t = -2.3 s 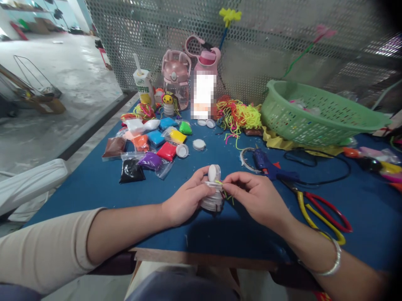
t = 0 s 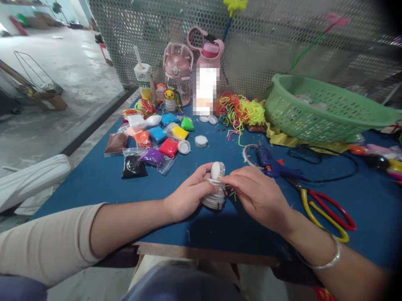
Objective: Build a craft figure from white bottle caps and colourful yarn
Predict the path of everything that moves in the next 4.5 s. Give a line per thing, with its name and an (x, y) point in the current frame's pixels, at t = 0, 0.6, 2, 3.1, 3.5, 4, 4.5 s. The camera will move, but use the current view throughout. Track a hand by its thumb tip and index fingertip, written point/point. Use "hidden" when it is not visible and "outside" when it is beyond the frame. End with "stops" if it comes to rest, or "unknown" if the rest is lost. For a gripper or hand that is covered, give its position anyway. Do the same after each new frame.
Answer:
white bottle cap figure: (216, 186) (216, 187) (216, 185) (220, 187) (226, 163) (219, 166) (214, 163)
small bunch of yellow and pink yarn pieces: (232, 193) (232, 193) (232, 193) (232, 193) (232, 193) (232, 193) (235, 177)
left hand: (221, 189)/(222, 169) (221, 189)/(222, 169) (221, 187)/(223, 168) (226, 182)/(225, 167) (230, 157)/(227, 149) (220, 160)/(222, 152) (216, 156)/(216, 149)
right hand: (233, 184)/(220, 182) (233, 185)/(219, 183) (231, 183)/(231, 181) (239, 177)/(233, 169) (265, 162)/(253, 164) (274, 151)/(272, 133) (229, 183)/(225, 184)

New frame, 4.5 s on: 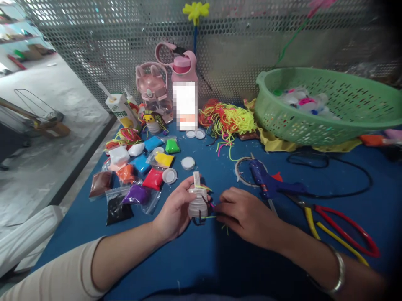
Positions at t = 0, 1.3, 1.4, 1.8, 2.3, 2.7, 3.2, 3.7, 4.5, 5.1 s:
white bottle cap figure: (198, 200) (204, 210) (204, 210) (204, 210) (205, 210) (209, 211) (211, 213) (208, 209) stops
left hand: (198, 195)/(201, 179) (204, 195)/(210, 186) (204, 196)/(210, 186) (206, 203)/(210, 185) (210, 199)/(212, 187) (210, 199)/(214, 186) (218, 213)/(216, 187) (217, 220)/(217, 186) (201, 198)/(215, 186) (207, 207)/(215, 186)
right hand: (220, 217)/(216, 216) (225, 210)/(219, 212) (225, 208)/(218, 210) (224, 206)/(218, 206) (224, 209)/(217, 209) (223, 206)/(216, 200) (220, 206)/(219, 212) (225, 201)/(219, 191) (222, 214)/(213, 209) (222, 207)/(211, 205)

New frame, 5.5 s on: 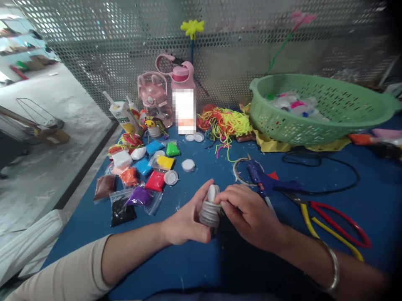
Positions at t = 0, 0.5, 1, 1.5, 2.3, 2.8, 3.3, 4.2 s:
white bottle cap figure: (211, 209) (202, 200) (194, 220) (171, 212) (188, 216) (184, 220) (183, 211) (190, 219)
red and yellow handled scissors: (318, 216) (318, 216) (318, 216) (318, 216) (315, 217) (323, 247) (335, 296) (234, 265)
left hand: (211, 237)/(217, 182) (207, 201)/(207, 176) (192, 221)/(198, 179) (159, 207)/(184, 173) (180, 210)/(195, 181) (174, 213)/(189, 178) (179, 206)/(182, 170) (186, 218)/(184, 173)
right hand: (224, 203)/(217, 206) (246, 189)/(239, 185) (207, 215)/(202, 185) (233, 201)/(225, 181) (296, 195)/(302, 197) unknown

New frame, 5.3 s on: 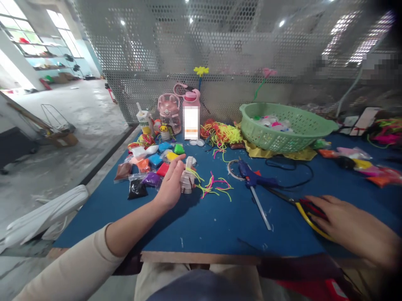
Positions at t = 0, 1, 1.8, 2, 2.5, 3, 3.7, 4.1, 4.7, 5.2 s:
white bottle cap figure: (188, 176) (207, 185) (204, 176) (199, 172) stops
small bunch of yellow and pink yarn pieces: (215, 187) (215, 187) (215, 187) (219, 190) (224, 196) (223, 189) stops
left hand: (182, 161)/(188, 157) (192, 165)/(208, 165) (211, 184)/(202, 151) (205, 183)/(198, 151) (196, 181)/(192, 157) (222, 215)/(213, 219) (220, 218)/(208, 218) (218, 210)/(212, 218) (216, 205)/(214, 212) (211, 196)/(210, 200)

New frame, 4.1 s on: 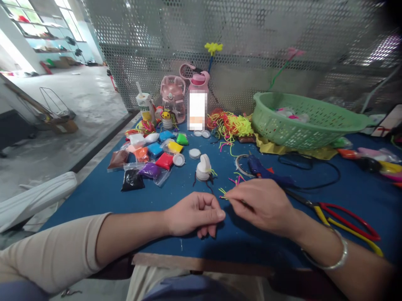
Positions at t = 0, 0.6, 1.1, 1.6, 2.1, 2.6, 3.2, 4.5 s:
small bunch of yellow and pink yarn pieces: (232, 186) (232, 186) (232, 187) (240, 174) (235, 171) (235, 174) (234, 174) (236, 158)
left hand: (228, 213)/(219, 220) (224, 206)/(220, 213) (218, 194)/(216, 198) (225, 191)/(225, 188) (222, 189)/(221, 188) (218, 188)/(217, 195) (221, 194)/(225, 196) (209, 179)/(199, 143)
right hand: (233, 199)/(228, 202) (240, 218)/(245, 219) (229, 191)/(231, 197) (230, 190)/(229, 194) (230, 190)/(228, 194) (235, 188)/(234, 194) (231, 192)/(229, 197) (233, 178)/(231, 183)

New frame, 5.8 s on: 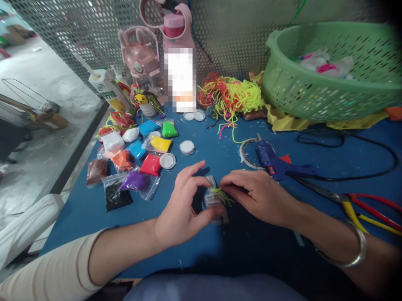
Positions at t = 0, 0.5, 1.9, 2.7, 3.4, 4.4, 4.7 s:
small bunch of yellow and pink yarn pieces: (222, 194) (223, 194) (220, 194) hidden hidden (240, 176) (236, 180)
left hand: (218, 208)/(211, 188) (215, 207)/(214, 193) (207, 187)/(204, 166) (209, 186)/(206, 168) (200, 188)/(204, 168) (196, 173)/(203, 176) (195, 177)/(204, 172)
right hand: (226, 187)/(221, 192) (225, 188)/(221, 193) (221, 188)/(217, 192) (222, 186)/(212, 183) (216, 185)/(214, 193) (239, 189)/(245, 195) (234, 179)/(235, 181)

